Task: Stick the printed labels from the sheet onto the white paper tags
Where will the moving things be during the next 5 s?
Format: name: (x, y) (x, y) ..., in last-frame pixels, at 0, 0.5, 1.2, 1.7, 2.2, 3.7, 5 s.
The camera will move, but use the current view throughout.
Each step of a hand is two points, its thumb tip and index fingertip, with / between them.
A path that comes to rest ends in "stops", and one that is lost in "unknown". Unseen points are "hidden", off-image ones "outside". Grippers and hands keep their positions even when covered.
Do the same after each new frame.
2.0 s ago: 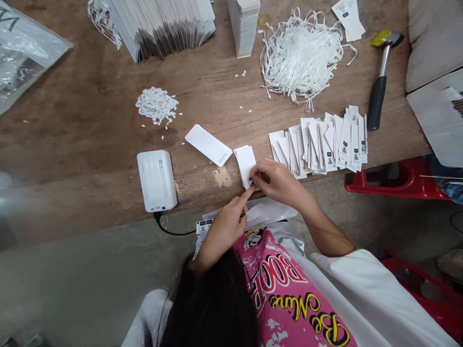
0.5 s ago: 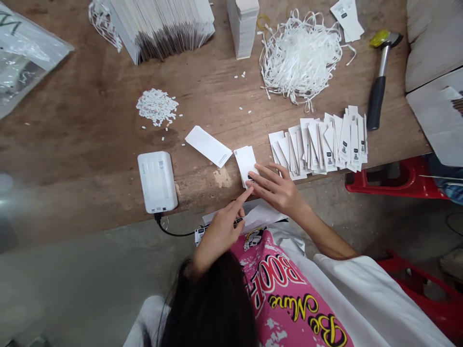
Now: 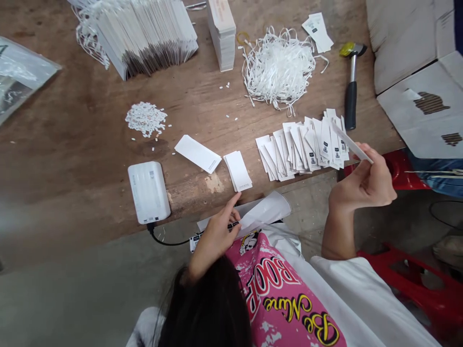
white label sheet: (253, 214) (255, 214) (243, 228) (242, 231) (241, 232) (247, 215) (249, 219)
white paper tag: (351, 143) (340, 137) stops
white paper tag: (237, 171) (237, 171) (237, 171) (237, 171) (237, 171) (237, 171) (245, 180)
small printed label: hidden hidden hidden (243, 226) (240, 226) (240, 178) (253, 187)
left hand: (238, 224)/(240, 193) (244, 224)/(249, 196) (240, 227)/(243, 197) (242, 226)/(238, 194) (243, 228)/(238, 193) (229, 214)/(241, 184) (228, 222)/(228, 191)
right hand: (365, 164)/(363, 147) (293, 204)/(285, 192) (249, 226)/(240, 223) (251, 227)/(240, 232) (248, 230)/(243, 235) (248, 176)/(234, 164) (268, 193)/(250, 189)

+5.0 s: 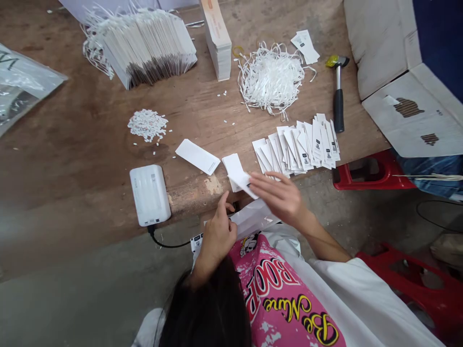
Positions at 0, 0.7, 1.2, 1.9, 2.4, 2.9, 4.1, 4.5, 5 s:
white label sheet: (247, 219) (250, 218) (247, 228) (243, 221) (243, 226) (242, 236) (249, 216) (249, 216) (246, 221)
white paper tag: (242, 180) (324, 147) (319, 142) stops
small printed label: (250, 186) (326, 154) (321, 153) stops
small printed label: hidden hidden hidden hidden hidden (239, 226) (238, 181) stops
left hand: (228, 222)/(227, 192) (228, 222)/(231, 193) (232, 217)/(233, 189) (226, 216)/(228, 205) (228, 222)/(229, 210) (242, 224)/(238, 229) (233, 209)/(241, 189) (231, 209)/(237, 186) (231, 211)/(222, 187)
right hand: (265, 192)/(248, 188) (331, 164)/(326, 149) (250, 218)/(238, 206) (249, 226)/(246, 219) (240, 217)/(231, 211) (243, 225)/(235, 228) (239, 177)/(234, 183) (239, 177)/(230, 179) (243, 194)/(231, 186)

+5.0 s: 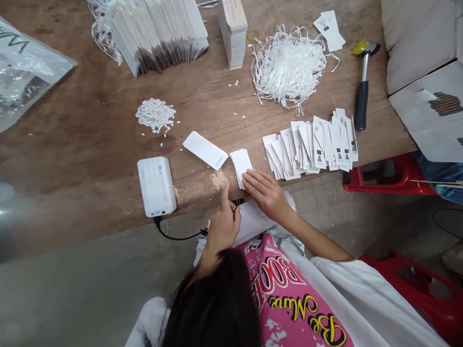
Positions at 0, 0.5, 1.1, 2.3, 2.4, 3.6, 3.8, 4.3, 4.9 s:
white paper tag: (242, 168) (242, 169) (352, 135) (352, 137) (352, 137) (352, 137) (352, 137) hidden hidden
white paper tag: hidden hidden (242, 168) (242, 169) (242, 169) (240, 171) (242, 174) (330, 141) (329, 140)
small printed label: hidden hidden hidden (259, 191) (254, 179) hidden hidden (332, 151) (331, 151)
left hand: (236, 208)/(228, 183) (238, 211)/(227, 185) (238, 211)/(228, 186) (235, 207)/(241, 182) (234, 206)/(246, 185) (228, 208)/(230, 191) (230, 211)/(233, 194) (239, 215)/(247, 202) (250, 220)/(246, 198)
right hand: (250, 191)/(239, 182) (255, 189)/(243, 182) (347, 166)/(354, 150) (266, 195)/(259, 198) (261, 177)/(252, 180) (248, 193)/(237, 184) (254, 194)/(241, 189) (325, 176)/(326, 159) (254, 218)/(242, 213)

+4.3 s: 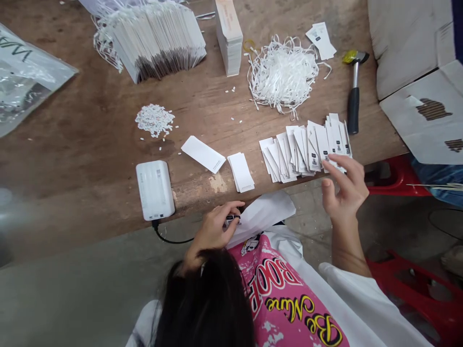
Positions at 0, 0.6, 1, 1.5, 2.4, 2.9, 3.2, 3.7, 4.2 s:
white label sheet: (255, 217) (246, 226) (244, 230) (251, 216) stops
small printed label: hidden (245, 220) (247, 217) (245, 182) (247, 183) (244, 181) (244, 181) (244, 180) hidden
left hand: (236, 218)/(244, 205) (247, 222)/(243, 201) (246, 218)/(242, 198) (234, 210)/(241, 188) (232, 211)/(243, 187) (232, 210)/(245, 188) (233, 211)/(244, 187) (232, 210)/(244, 187) (232, 211)/(226, 183)
right hand: (319, 178)/(319, 162) (251, 220)/(239, 215) (255, 216)/(250, 220) (245, 179)/(240, 183) (251, 179)/(240, 178) (246, 181)/(237, 183) (245, 180)/(236, 180) (256, 180)/(244, 167) (251, 193)/(237, 186)

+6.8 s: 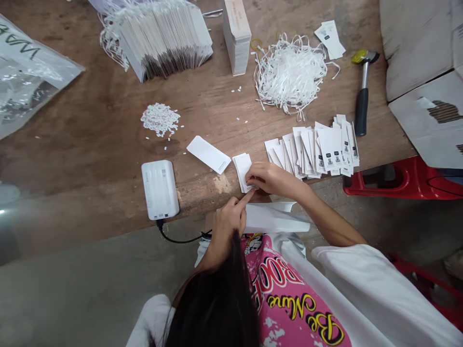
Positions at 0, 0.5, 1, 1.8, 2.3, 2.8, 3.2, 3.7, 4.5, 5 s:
white label sheet: (263, 218) (262, 217) (261, 218) (262, 216) (253, 224) (251, 227) (262, 219) (261, 217) (255, 217) (263, 214)
white paper tag: (244, 173) (244, 173) (244, 173) (331, 150) (328, 145) (328, 145) (328, 145) (328, 145) (328, 145) hidden
white paper tag: hidden hidden hidden (244, 173) (244, 173) (244, 173) (244, 173) (244, 173) (244, 174) (329, 146)
small printed label: (251, 182) (250, 182) (248, 180) (337, 155) (331, 157) (331, 157) (331, 157) (331, 157) (331, 157) hidden
small printed label: hidden hidden hidden hidden (251, 214) (246, 217) (250, 187) (247, 185) (293, 169) (330, 156)
left hand: (242, 207)/(251, 189) (242, 206)/(252, 188) (241, 206)/(245, 187) (244, 212)/(239, 194) (248, 207)/(247, 215) (249, 206)/(247, 215) (240, 207)/(246, 194) (238, 203)/(245, 191) (234, 203)/(236, 194) (236, 207)/(236, 199)
right hand: (248, 180)/(248, 184) (248, 180)/(249, 186) (255, 185)/(247, 173) (332, 180)/(338, 171) (253, 220)/(244, 209) (252, 219)/(243, 218) (253, 185)/(247, 187) (247, 181)/(242, 186) (251, 199)/(241, 192) (334, 176)/(338, 162)

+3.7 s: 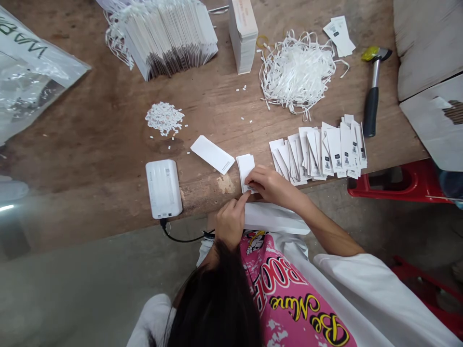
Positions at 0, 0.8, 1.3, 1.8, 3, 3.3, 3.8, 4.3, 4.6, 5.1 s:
white label sheet: (265, 218) (258, 218) (267, 216) (262, 222) (255, 228) (252, 230) (267, 218) stops
white paper tag: (247, 173) (248, 174) (336, 147) stops
small printed label: (250, 185) (298, 170) (338, 158) stops
small printed label: hidden hidden hidden (253, 217) (249, 221) (250, 218) (254, 187) (252, 185) stops
left hand: (241, 204)/(248, 191) (237, 204)/(240, 194) (239, 208)/(239, 199) (247, 210)/(246, 207) (255, 214)/(255, 217) (255, 209)/(256, 214) (240, 208)/(250, 193) stops
right hand: (251, 182)/(246, 186) (254, 200)/(244, 192) (342, 178)/(346, 165) (256, 219)/(254, 216) (255, 224)/(247, 221) (257, 224)/(253, 229) (253, 182)/(254, 187) stops

